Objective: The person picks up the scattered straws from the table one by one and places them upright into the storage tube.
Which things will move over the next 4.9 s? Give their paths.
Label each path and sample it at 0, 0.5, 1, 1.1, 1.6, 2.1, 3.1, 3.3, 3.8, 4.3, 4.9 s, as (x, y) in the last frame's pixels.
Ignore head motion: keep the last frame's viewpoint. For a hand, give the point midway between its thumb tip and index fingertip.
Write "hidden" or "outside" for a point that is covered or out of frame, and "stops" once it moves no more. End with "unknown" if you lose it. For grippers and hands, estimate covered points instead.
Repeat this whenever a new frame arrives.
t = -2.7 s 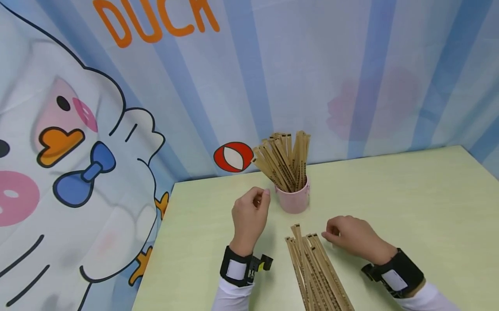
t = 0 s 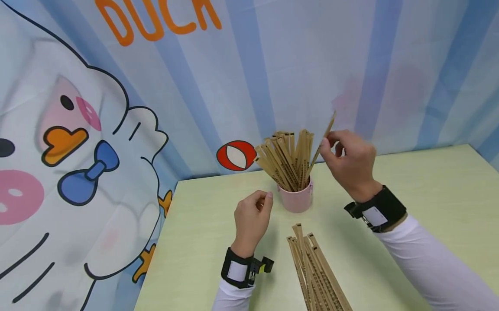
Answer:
brown paper-wrapped straw: (318, 149) (306, 167) (305, 169) (305, 169) hidden hidden hidden hidden hidden hidden hidden
brown paper-wrapped straw: (299, 278) (299, 278) (299, 278) (299, 278) (299, 278) (299, 278) (300, 279) (300, 278) (286, 271) (268, 212) (266, 162)
left hand: (270, 193) (269, 193) (270, 194) (270, 194) (270, 194) (270, 194) (287, 250) (287, 252) (278, 242) (258, 190) (255, 152)
right hand: (321, 142) (306, 159) (302, 167) (302, 168) (314, 186) (320, 192) stops

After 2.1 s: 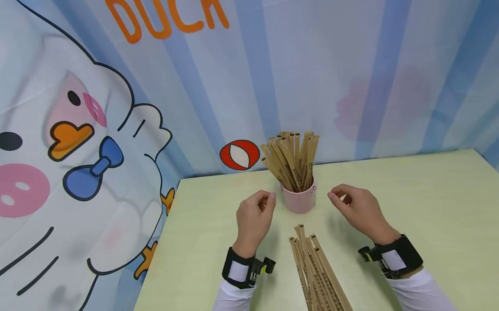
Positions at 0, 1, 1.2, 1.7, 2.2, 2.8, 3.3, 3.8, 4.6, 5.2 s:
brown paper-wrapped straw: (301, 279) (303, 280) (302, 279) (289, 271) (272, 212) (271, 162) (281, 172) (281, 175) hidden hidden
left hand: (273, 194) (289, 251) (289, 252) (280, 242) (261, 190) (260, 152) (276, 169) (280, 176) (271, 190) (269, 191)
right hand: (323, 193) (326, 191) (326, 191) (326, 191) (325, 192) (327, 191) (327, 192) (327, 192) (325, 194) (322, 205)

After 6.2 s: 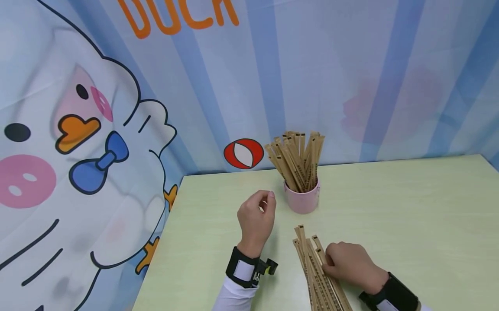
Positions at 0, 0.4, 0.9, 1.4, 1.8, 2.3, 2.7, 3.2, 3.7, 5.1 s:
brown paper-wrapped straw: (334, 289) (334, 289) (334, 289) (336, 277) (344, 254) (345, 153) (323, 158) (314, 169) hidden hidden
left hand: (271, 192) (273, 193) (273, 194) (272, 193) (269, 192) (270, 192) (270, 192) (270, 193) (270, 193) (289, 218)
right hand: (322, 259) (324, 261) (323, 260) (325, 246) (332, 217) (348, 142) (325, 144) (312, 164) (315, 165) (339, 189)

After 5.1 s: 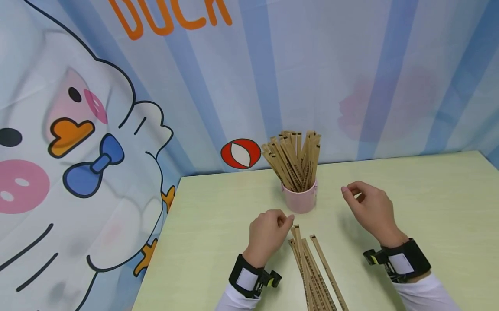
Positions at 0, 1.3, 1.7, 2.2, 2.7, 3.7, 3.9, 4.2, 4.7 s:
brown paper-wrapped straw: (306, 265) (306, 266) (301, 251) (274, 180) (276, 158) (284, 169) hidden hidden hidden
left hand: (287, 218) (293, 238) (286, 222) (258, 163) (264, 144) (280, 169) (278, 169) (272, 176) (264, 185)

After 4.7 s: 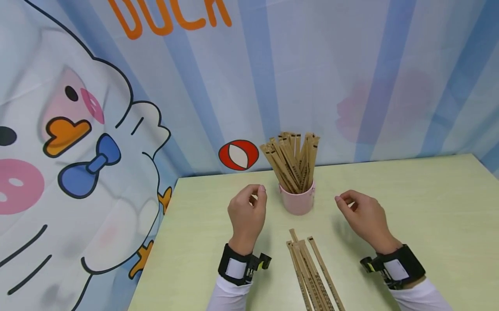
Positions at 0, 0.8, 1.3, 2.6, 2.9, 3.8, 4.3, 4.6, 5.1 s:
brown paper-wrapped straw: (327, 275) (327, 275) (329, 274) (341, 238) (338, 177) (310, 165) (308, 168) hidden hidden
right hand: (330, 197) (317, 247) (317, 250) (327, 203) (335, 159) (309, 153) (303, 165) (314, 163) (331, 182)

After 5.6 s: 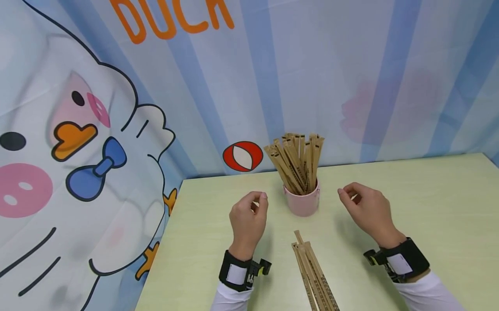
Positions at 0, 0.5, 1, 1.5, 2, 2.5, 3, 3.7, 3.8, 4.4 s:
brown paper-wrapped straw: (306, 282) (306, 282) (307, 284) (298, 282) (292, 266) (285, 208) (279, 157) (282, 161) (278, 159) (287, 174)
left hand: (264, 193) (281, 229) (293, 257) (289, 253) (282, 234) (271, 181) (265, 147) (271, 151) (268, 148) (282, 165)

